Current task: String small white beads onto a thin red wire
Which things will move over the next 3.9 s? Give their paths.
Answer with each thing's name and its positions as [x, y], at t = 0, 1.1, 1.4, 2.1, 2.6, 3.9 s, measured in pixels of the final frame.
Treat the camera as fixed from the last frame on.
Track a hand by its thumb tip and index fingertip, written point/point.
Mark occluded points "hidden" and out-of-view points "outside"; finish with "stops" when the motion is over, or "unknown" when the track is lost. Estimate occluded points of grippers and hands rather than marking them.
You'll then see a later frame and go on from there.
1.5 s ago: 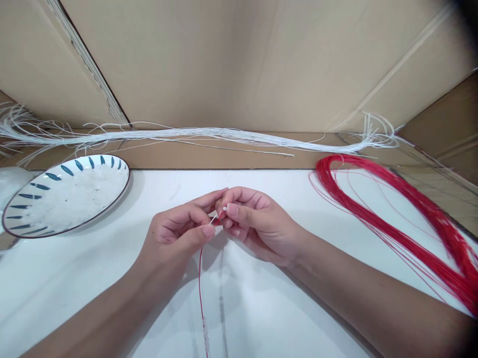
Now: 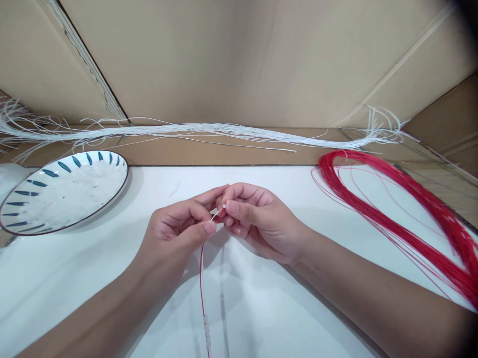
left hand: [220, 217]/[215, 237] [219, 218]/[213, 237] [221, 217]/[214, 237] [219, 219]/[211, 238] [215, 216]/[211, 234] [219, 220]/[225, 231]
right hand: [225, 202]/[229, 207] [226, 203]/[230, 207] [225, 202]/[229, 209] [220, 208]/[226, 213] [218, 214]/[226, 214] [222, 212]/[224, 209]

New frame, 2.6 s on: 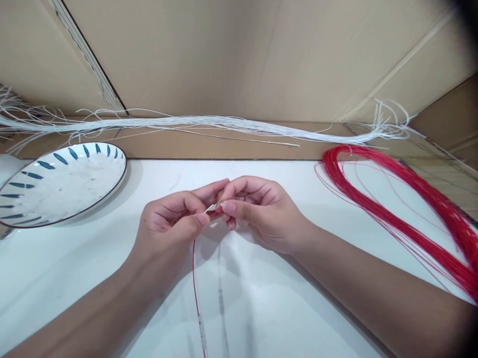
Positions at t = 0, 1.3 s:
thin red wire with beads: [193, 273] [206, 276]
left hand: [217, 209]/[213, 227] [221, 213]/[227, 224]

